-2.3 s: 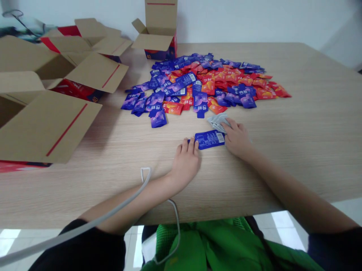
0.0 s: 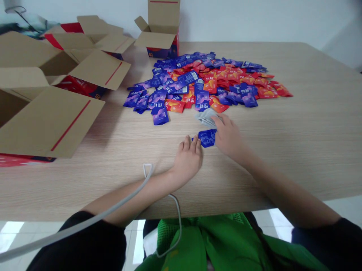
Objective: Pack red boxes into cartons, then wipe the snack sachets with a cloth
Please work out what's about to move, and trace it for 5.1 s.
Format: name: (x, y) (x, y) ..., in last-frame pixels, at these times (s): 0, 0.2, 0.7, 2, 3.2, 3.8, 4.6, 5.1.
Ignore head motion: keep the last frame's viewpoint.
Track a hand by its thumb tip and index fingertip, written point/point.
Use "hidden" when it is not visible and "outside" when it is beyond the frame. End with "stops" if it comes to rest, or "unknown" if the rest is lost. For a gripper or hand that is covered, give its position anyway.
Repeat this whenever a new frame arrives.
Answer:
grey cloth: (209, 118) (192, 125) (219, 125) (230, 123) (218, 127) (233, 138) (231, 144) (236, 138)
right hand: (217, 132)/(210, 119) (200, 136)/(193, 127) (225, 138)/(219, 126) (235, 133)/(230, 122) (223, 136)/(217, 118) (232, 143)/(227, 132) (235, 153)/(225, 141) (230, 139)/(218, 126)

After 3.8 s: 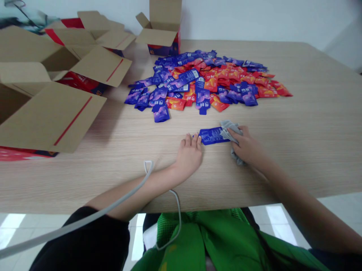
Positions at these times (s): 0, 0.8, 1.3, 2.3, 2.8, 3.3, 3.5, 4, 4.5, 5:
grey cloth: (232, 135) (230, 142) (235, 135) (236, 132) (237, 131) (248, 135) (252, 136) (248, 135) (235, 129) (210, 133)
right hand: (231, 140)/(227, 130) (234, 151)/(224, 138) (229, 136)/(217, 123) unknown

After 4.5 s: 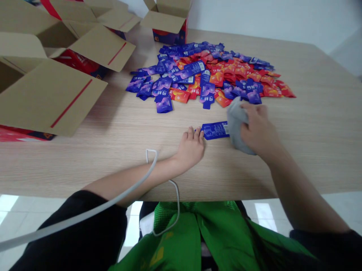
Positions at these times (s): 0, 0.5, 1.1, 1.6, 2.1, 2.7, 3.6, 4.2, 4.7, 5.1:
grey cloth: (239, 126) (212, 128) (234, 122) (217, 121) (237, 133) (218, 132) (217, 122) (206, 116) (232, 122) (212, 111)
right hand: (241, 124)/(238, 109) (209, 137)/(205, 123) (233, 123)/(224, 108) (215, 128)/(211, 117) (241, 125)/(232, 115) (214, 146)/(212, 134) (213, 130)/(211, 118) (210, 124)/(206, 113) (234, 130)/(231, 119) (215, 123)/(210, 110)

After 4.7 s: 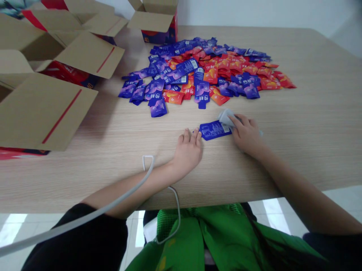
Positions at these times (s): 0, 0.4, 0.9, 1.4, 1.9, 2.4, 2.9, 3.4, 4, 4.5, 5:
grey cloth: (230, 120) (207, 110) (226, 116) (195, 121) (225, 115) (231, 118) (203, 111) (223, 116) (207, 115) (218, 119) (202, 108)
right hand: (233, 128)/(229, 116) (212, 122)/(206, 110) (226, 125)/(225, 114) (203, 126)/(196, 116) (227, 125)/(224, 114) (233, 130)/(230, 117) (209, 125)/(203, 112) (224, 128)/(223, 116) (210, 126)/(207, 114) (223, 134)/(219, 120) (210, 124)/(203, 110)

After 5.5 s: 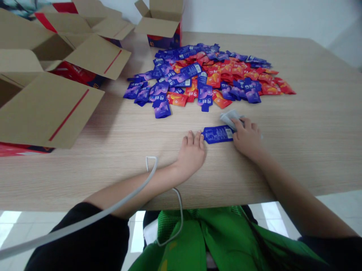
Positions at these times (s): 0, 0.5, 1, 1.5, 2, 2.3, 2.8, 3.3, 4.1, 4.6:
grey cloth: (232, 120) (198, 121) (234, 121) (198, 124) (230, 120) (212, 112) (227, 117) (210, 112) (234, 116) (209, 122)
right hand: (235, 132)/(231, 119) (206, 132)/(199, 120) (237, 135)/(232, 121) (206, 136)/(198, 125) (234, 133)/(230, 120) (217, 126)/(210, 113) (228, 129)/(224, 117) (216, 126)/(209, 113) (237, 128)/(232, 114) (213, 138)/(207, 123)

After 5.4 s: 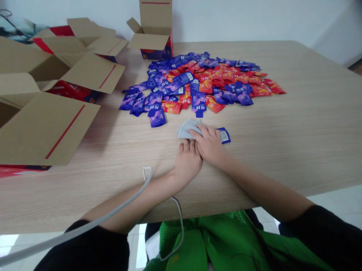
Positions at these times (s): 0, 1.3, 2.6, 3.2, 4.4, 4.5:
grey cloth: (191, 129) (212, 124) (228, 123) (199, 129) (255, 122) (247, 128)
right hand: (198, 139)/(191, 128) (217, 137)/(212, 124) (232, 135)/(227, 123) (207, 143)/(200, 130) (254, 126)/(257, 123) (253, 130)/(259, 121)

